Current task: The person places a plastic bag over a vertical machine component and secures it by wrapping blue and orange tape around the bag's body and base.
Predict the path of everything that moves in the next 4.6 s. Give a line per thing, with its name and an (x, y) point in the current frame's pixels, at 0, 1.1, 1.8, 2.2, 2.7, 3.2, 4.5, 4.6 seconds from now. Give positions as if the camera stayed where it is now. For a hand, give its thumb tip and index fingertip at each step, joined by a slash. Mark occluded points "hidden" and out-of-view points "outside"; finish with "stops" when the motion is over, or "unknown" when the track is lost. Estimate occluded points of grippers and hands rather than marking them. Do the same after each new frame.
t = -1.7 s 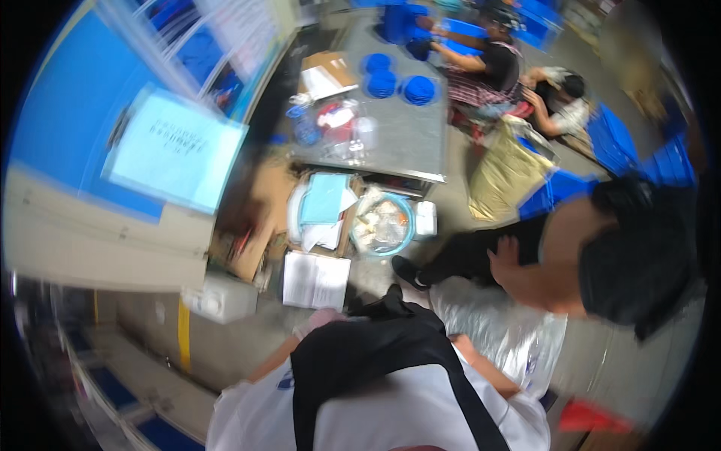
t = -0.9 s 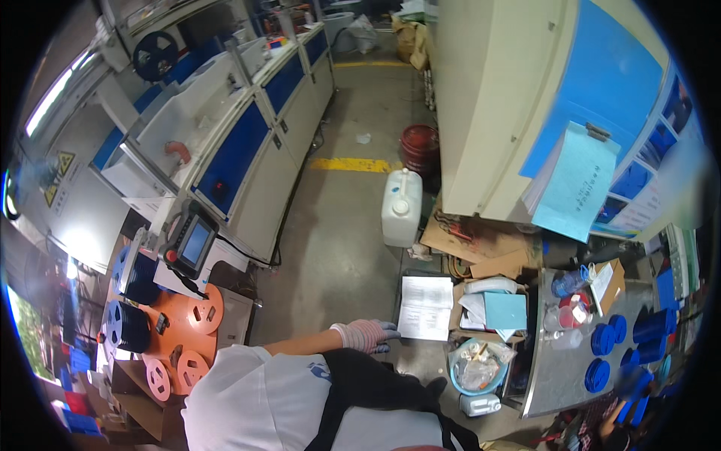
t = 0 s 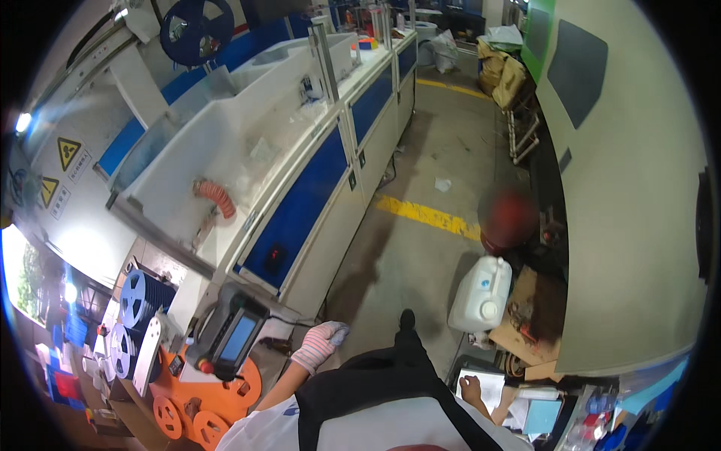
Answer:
left hand: (346, 333)/(346, 329) (384, 118)/(385, 119) (363, 81)/(362, 81) (358, 86)/(356, 84) (357, 82)/(357, 81) (358, 75)/(358, 76) (374, 67)/(372, 66) (375, 64)/(372, 63)
right hand: (458, 380)/(462, 379) (403, 100)/(399, 95) (312, 22)/(308, 22) (307, 27)/(305, 27) (343, 22)/(341, 19) (358, 72)/(352, 70) (358, 57)/(356, 60) (358, 48)/(354, 50)

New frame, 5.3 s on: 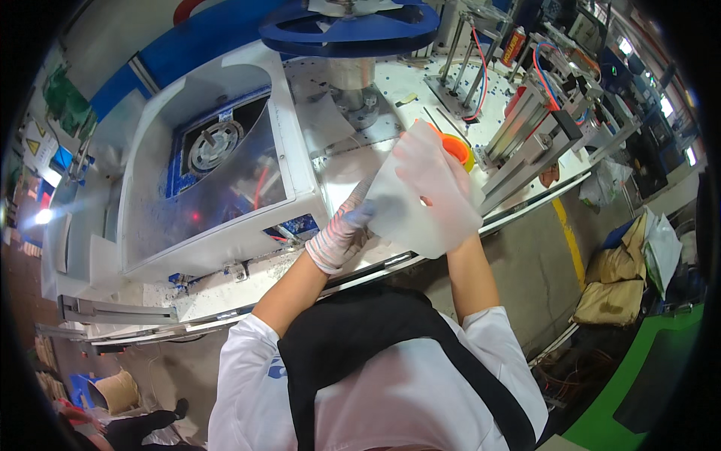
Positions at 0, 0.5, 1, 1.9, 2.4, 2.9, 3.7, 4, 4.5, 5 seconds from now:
translucent plastic sheet with center hole: (424, 197) (392, 205) (301, 226) (335, 160) (323, 139) (304, 182) (307, 196) (314, 193) (310, 202) (323, 168)
worn white plastic cover: (347, 23) (347, 23) (347, 23) (347, 23) (347, 23) (341, 28) (367, 22) (367, 20) (364, 24) (335, 26)
left hand: (365, 203)/(386, 175) (358, 222)/(351, 211) (295, 193)/(306, 182) (292, 146)/(300, 154) (291, 147)/(288, 156) (317, 166)/(316, 161) (335, 144)/(333, 144) (333, 146)/(333, 147) (339, 145)/(329, 141) (322, 160)/(316, 166)
right hand: (434, 163)/(415, 144) (439, 197)/(438, 194) (409, 162)/(402, 163) (391, 136)/(367, 130) (416, 71)/(406, 69) (356, 17)/(358, 15) (368, 8)/(372, 7) (369, 4)/(372, 4) (371, 14)/(364, 7) (336, 36)/(336, 26)

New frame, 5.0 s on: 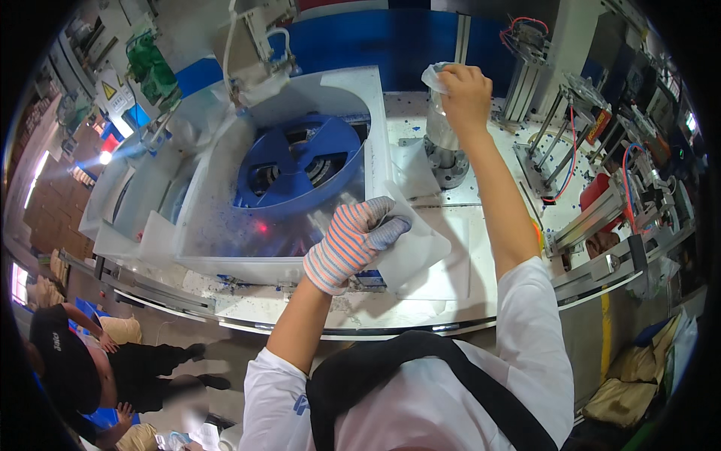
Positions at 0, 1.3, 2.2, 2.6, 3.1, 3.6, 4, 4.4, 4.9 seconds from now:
translucent plastic sheet with center hole: (410, 242) (404, 248) (411, 249) (411, 242) (407, 247) (403, 259) (401, 267) (405, 251) (413, 256)
worn white plastic cover: (439, 79) (455, 110) (451, 113) (448, 111) (445, 112) (442, 110) (428, 118) (448, 107) (431, 122)
left hand: (406, 225)/(398, 227) (418, 215)/(412, 216) (410, 232)/(407, 229) (409, 230)/(403, 230) (413, 233)/(409, 229) (421, 231)/(419, 226) (417, 245)/(418, 235) (419, 248)/(419, 240) (421, 246)/(424, 237)
right hand: (438, 89)/(440, 79) (471, 60)/(462, 66) (480, 113)/(494, 99) (471, 111)/(474, 108) (470, 116)/(468, 107) (466, 119)/(459, 108) (452, 142)/(453, 116) (422, 123)/(420, 114) (450, 170)/(449, 144)

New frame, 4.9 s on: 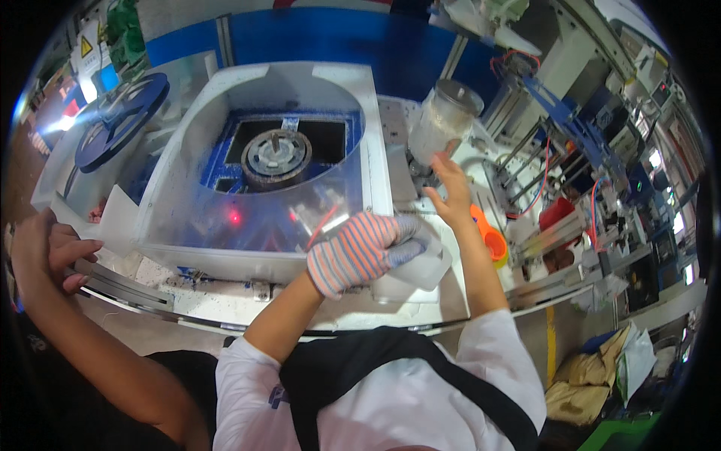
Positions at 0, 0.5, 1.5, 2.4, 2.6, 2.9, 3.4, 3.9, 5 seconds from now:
translucent plastic sheet with center hole: (418, 260) (419, 263) (422, 268) (442, 142) (453, 132) (464, 95) (456, 98) (461, 102) (461, 102)
white zip tie loop: hidden hidden (412, 216) (412, 216) (412, 216) (412, 216) (412, 216) (412, 216) (419, 191)
left hand: (427, 251)/(425, 243) (434, 244)/(425, 236) (410, 260)/(405, 253) (455, 114)/(455, 114) (449, 94)/(448, 92) (452, 70)/(450, 58) (434, 64)/(429, 44) (462, 93)/(477, 84) (423, 233)/(445, 201)
right hand: (440, 181)/(444, 156) (514, 82)/(474, 62) (470, 125)/(464, 125) (504, 173)/(465, 161) (498, 150)/(501, 134) (494, 109)/(507, 96) (484, 113)/(491, 105) (447, 227)/(455, 214) (436, 205)/(436, 199)

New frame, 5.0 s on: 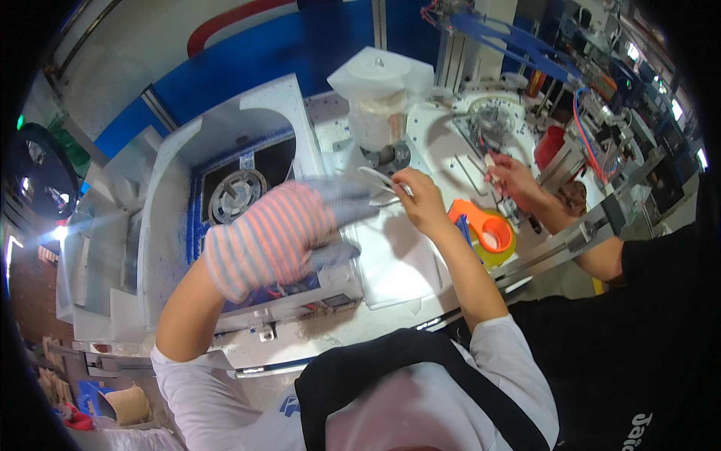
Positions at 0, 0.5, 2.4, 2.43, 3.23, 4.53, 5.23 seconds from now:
white zip tie loop: (373, 186) (374, 42) (379, 77) (379, 77) (380, 80) (379, 74) (379, 74)
left hand: (360, 250)/(376, 203) (355, 32)/(349, 34) (372, 75)/(359, 58) (373, 75)/(360, 58) (361, 64)/(369, 62) (376, 159)/(380, 118) (377, 129)/(375, 114)
right hand: (397, 192)/(395, 186) (409, 33)/(406, 35) (404, 97)/(392, 73) (404, 98)/(392, 73) (408, 50)/(384, 57) (465, 181)/(467, 180) (426, 127)/(421, 124)

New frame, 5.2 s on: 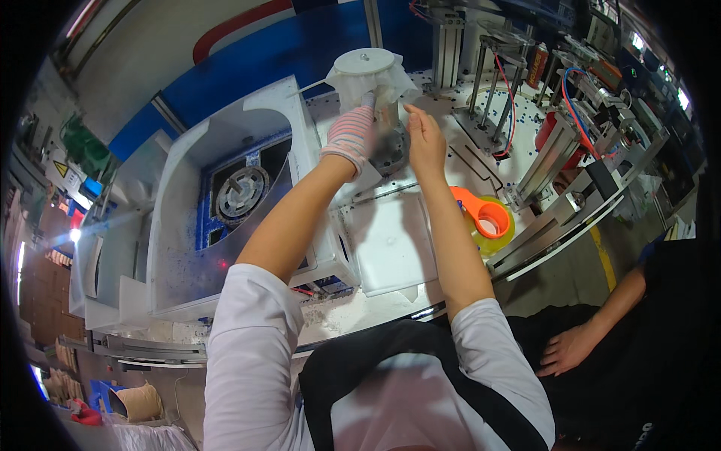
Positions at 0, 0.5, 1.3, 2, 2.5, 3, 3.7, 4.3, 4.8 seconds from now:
left hand: (369, 121)/(368, 107) (371, 121)/(363, 101) (363, 131)/(361, 127) (369, 128)/(356, 120) (363, 101)/(361, 99) (316, 134)/(317, 126) (326, 144)/(326, 136) (346, 179)/(340, 175) (381, 364)/(399, 322)
right hand: (414, 116)/(411, 114) (398, 139)/(397, 129) (397, 138)/(398, 132) (409, 150)/(412, 145) (394, 116)/(401, 113) (391, 98)/(389, 104) (406, 99)/(406, 106) (447, 135)/(440, 130) (416, 159)/(412, 149)

